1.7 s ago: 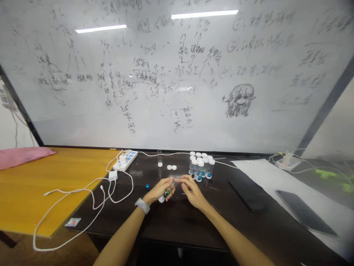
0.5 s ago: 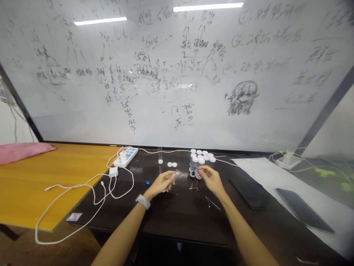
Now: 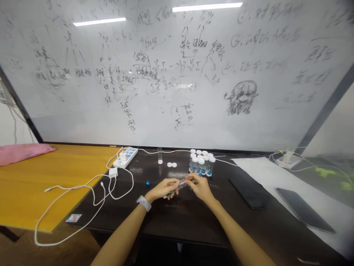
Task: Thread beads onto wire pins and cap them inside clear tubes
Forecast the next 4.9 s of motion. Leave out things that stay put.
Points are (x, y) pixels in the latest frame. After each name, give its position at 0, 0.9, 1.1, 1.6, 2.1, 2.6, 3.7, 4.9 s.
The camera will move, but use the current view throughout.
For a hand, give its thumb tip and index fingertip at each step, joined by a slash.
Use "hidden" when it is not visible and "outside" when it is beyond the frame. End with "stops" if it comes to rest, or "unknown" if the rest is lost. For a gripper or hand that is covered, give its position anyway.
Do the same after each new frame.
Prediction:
clear tube with green bead: (176, 188) (168, 176) (168, 177) (174, 178) (174, 180) (174, 181) (207, 170) (206, 171)
white tube cap: (174, 165) (174, 165) (174, 169) (181, 173) (181, 174) (180, 174) (208, 162) (208, 162)
blue bead: (148, 183) (148, 183) (148, 183) (148, 183) (148, 183) (148, 183) (148, 183) (165, 181)
long wire pin: (213, 203) (213, 203) (213, 203) (213, 203) (213, 203) (213, 203) (213, 203) (199, 192)
left hand: (179, 183)/(183, 187) (170, 170)/(172, 170) (170, 172)/(171, 169) (175, 177)/(178, 177) (175, 176)/(174, 186) (175, 174)/(175, 187) (148, 188)/(150, 177) (170, 183)/(169, 178)
right hand: (185, 180)/(185, 179) (175, 170)/(173, 167) (175, 172)/(175, 174) (182, 174)/(182, 167) (183, 175)/(178, 171) (182, 174)/(177, 170) (207, 166)/(208, 161) (200, 190)/(201, 193)

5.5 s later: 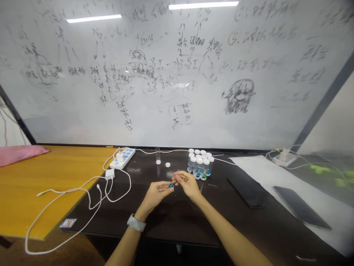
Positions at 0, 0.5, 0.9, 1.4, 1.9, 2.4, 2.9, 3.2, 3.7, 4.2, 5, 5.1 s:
long wire pin: (176, 176) (175, 179) (174, 178) (168, 176) (166, 176) (167, 176) hidden hidden hidden hidden hidden hidden
right hand: (175, 176)/(173, 176) (175, 177)/(173, 178) (174, 179)/(172, 172) (178, 177)/(175, 175) (177, 195)/(176, 197) (174, 183)/(174, 184) (172, 181)/(171, 183) (173, 184)/(171, 186) (172, 187)/(169, 189) (172, 183)/(171, 186) stops

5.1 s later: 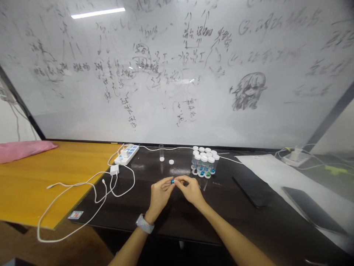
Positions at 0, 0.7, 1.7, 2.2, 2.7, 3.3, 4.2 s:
right hand: (175, 180)/(174, 181) (176, 181)/(173, 183) (177, 182)/(175, 184) (177, 180)/(176, 181) (177, 181)/(175, 185) (178, 183)/(174, 184) (186, 174)/(182, 173)

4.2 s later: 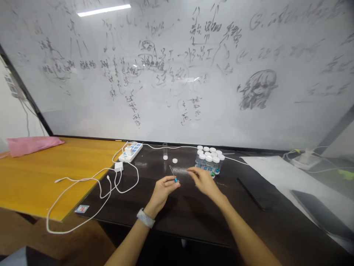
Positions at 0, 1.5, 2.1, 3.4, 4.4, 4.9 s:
right hand: (190, 173)/(186, 172) (182, 178)/(179, 179) (180, 180)/(178, 180) (180, 180)/(177, 180) (182, 181)/(179, 182) (181, 180)/(182, 184)

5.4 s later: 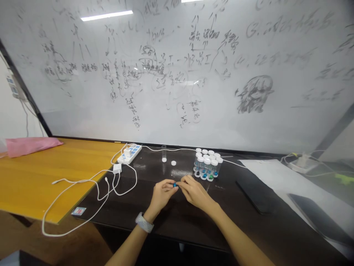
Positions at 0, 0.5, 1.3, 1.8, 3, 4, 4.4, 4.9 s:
long wire pin: hidden hidden hidden (174, 179) hidden (163, 175) stops
left hand: (179, 188)/(175, 183) (178, 188)/(176, 183) (179, 188)/(176, 184) (178, 187)/(175, 183) (175, 188)/(174, 185) (173, 181)/(170, 178) stops
right hand: (182, 186)/(176, 185) (180, 184)/(178, 186) (180, 184)/(179, 187) (180, 185)/(178, 186) (177, 184)/(181, 194) (212, 179)/(215, 177) (212, 178)/(213, 180) (174, 181)/(175, 181)

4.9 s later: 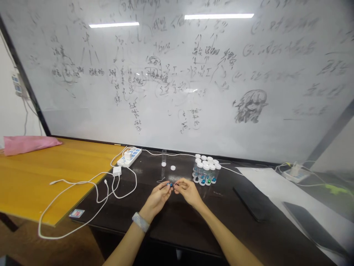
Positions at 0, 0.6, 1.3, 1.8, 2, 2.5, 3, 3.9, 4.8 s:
right hand: (174, 185)/(175, 185) (176, 189)/(175, 188) (176, 188)/(174, 186) (178, 186)/(176, 194) (178, 187)/(176, 196) (179, 187)/(177, 190) (180, 187)/(179, 193) (180, 188)/(177, 190) (179, 189)/(177, 187)

